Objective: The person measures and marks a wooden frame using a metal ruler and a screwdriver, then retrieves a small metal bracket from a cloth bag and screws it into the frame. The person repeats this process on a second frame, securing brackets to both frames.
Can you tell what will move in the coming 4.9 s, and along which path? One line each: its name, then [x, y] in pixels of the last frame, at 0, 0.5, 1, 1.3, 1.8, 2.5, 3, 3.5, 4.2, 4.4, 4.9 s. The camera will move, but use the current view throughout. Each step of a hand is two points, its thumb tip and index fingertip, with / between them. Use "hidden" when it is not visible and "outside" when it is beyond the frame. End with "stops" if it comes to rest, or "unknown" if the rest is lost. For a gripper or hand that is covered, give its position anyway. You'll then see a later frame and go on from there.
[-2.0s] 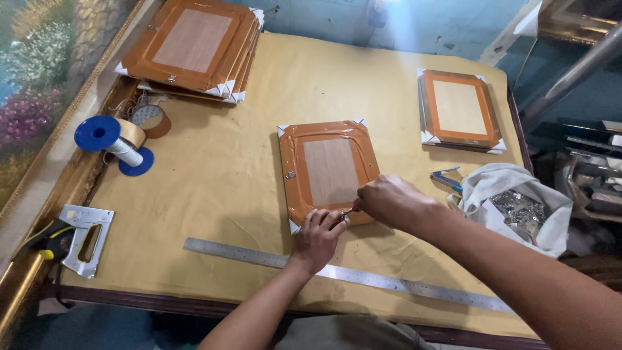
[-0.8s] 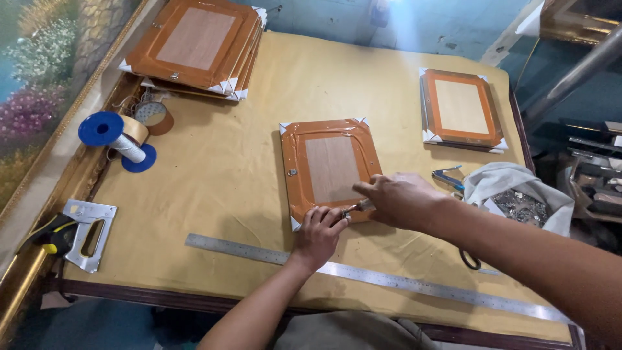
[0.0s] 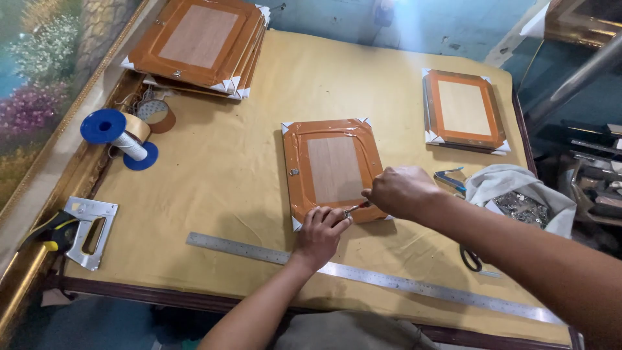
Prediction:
right hand: [366, 195]/[382, 201] [369, 204]/[369, 190] [379, 206]/[371, 190] [372, 198]/[379, 210] [376, 205]/[371, 208] [377, 202]/[365, 208] [374, 202]/[367, 207] [371, 201]/[371, 207] [368, 209]/[369, 188] [368, 207]/[369, 212] [365, 195]/[370, 207]

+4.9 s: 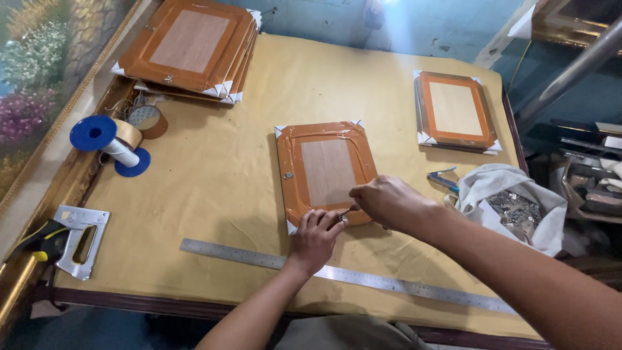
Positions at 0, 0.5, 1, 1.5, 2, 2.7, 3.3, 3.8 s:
right hand: [358, 197]/[362, 210] [363, 206]/[359, 212] [359, 205]/[358, 211] [361, 202]/[362, 207] [365, 201]/[373, 204] [370, 205]/[358, 210] [360, 199]/[360, 211] [365, 206]/[359, 206]

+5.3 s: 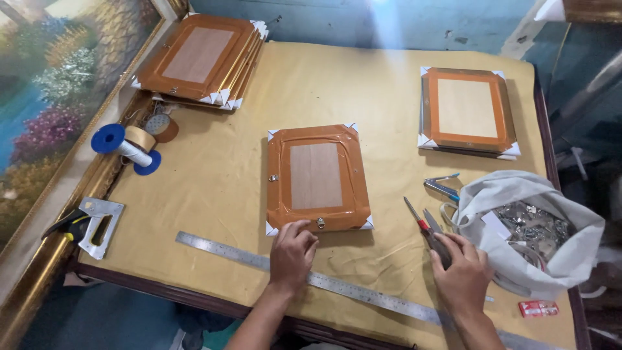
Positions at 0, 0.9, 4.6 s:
orange-taped wooden picture frame with metal hangers: [316, 178] [321, 195] [195, 54]
left hand: [316, 242]/[315, 241] [256, 236]/[258, 238] [203, 221]/[193, 216]
right hand: [435, 254]/[437, 235] [362, 238]/[361, 241] [388, 241]/[395, 228]

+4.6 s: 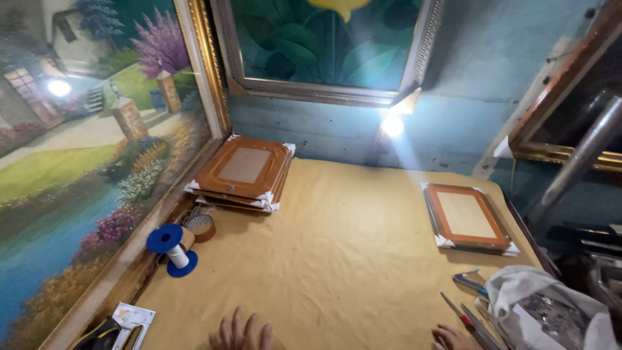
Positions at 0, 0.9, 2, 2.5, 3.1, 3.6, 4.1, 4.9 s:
dark-edged wooden picture frame with pale backing: [466, 216] [466, 216] [469, 211] [481, 210] [377, 280] [368, 293] stops
left hand: [266, 324]/[254, 319] [307, 322]/[300, 302] [307, 317]/[302, 300] [310, 318]/[306, 299] [310, 317]/[301, 300] [317, 323]/[307, 307] [317, 323]/[306, 307] outside
right hand: [433, 343]/[434, 328] [445, 346]/[440, 333] [455, 237]/[448, 239] [470, 234]/[472, 236] [429, 324]/[434, 324] [419, 338]/[423, 325] outside [434, 349]/[423, 349]

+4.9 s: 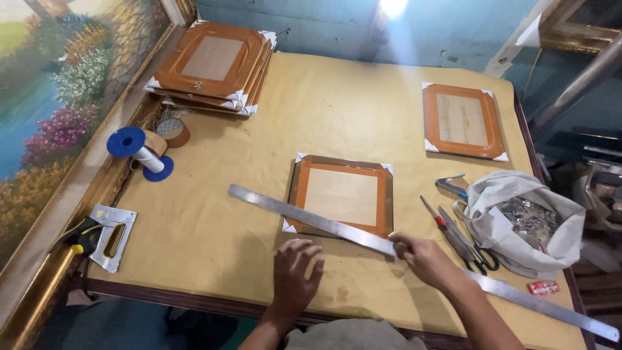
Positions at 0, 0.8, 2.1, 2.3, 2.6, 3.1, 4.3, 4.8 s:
screwdriver with clear and red handle: [441, 223] [441, 223] [432, 183] [430, 182] [408, 199] [388, 212] [382, 216] [382, 214]
long metal ruler: [403, 253] [443, 248] [454, 253] [454, 251] [451, 250] [449, 251] stops
left hand: [320, 259]/[319, 249] [301, 232]/[268, 226] [307, 229]/[282, 229] [308, 228]/[282, 228] [309, 228]/[282, 228] [309, 229]/[282, 228] [227, 187]/[219, 193] unknown
right hand: [399, 247]/[390, 247] [441, 245]/[434, 241] [445, 185]/[441, 165] [406, 184]/[418, 161] [385, 190]/[382, 184] [359, 215]/[356, 213] [349, 224]/[353, 219] [349, 222]/[353, 218]

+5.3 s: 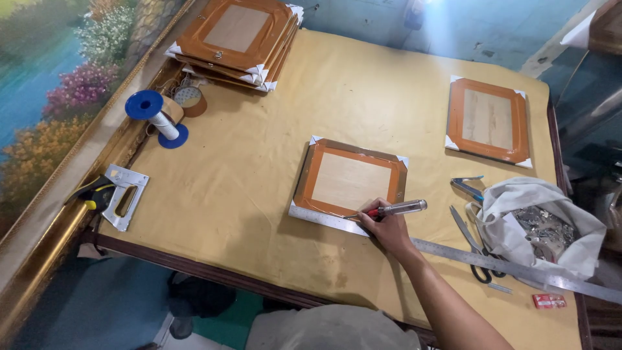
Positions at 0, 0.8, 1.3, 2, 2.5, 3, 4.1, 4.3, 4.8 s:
screwdriver with clear and red handle: [391, 210] [391, 209] [390, 211] [391, 213] [391, 212] [390, 215] [395, 253] [396, 261] [411, 270]
long metal ruler: [452, 253] [452, 253] [452, 253] [452, 253] [448, 252] [448, 251] [412, 277] [403, 281] [443, 289]
left hand: outside [312, 84]/[321, 103] unknown
right hand: [357, 214]/[361, 209] [356, 215]/[361, 210] [355, 213]/[360, 209] [357, 216]/[361, 212] [358, 216]/[363, 212] [357, 217]/[362, 214] [386, 240]/[386, 240] [384, 244]/[383, 240] [398, 268]/[420, 237]

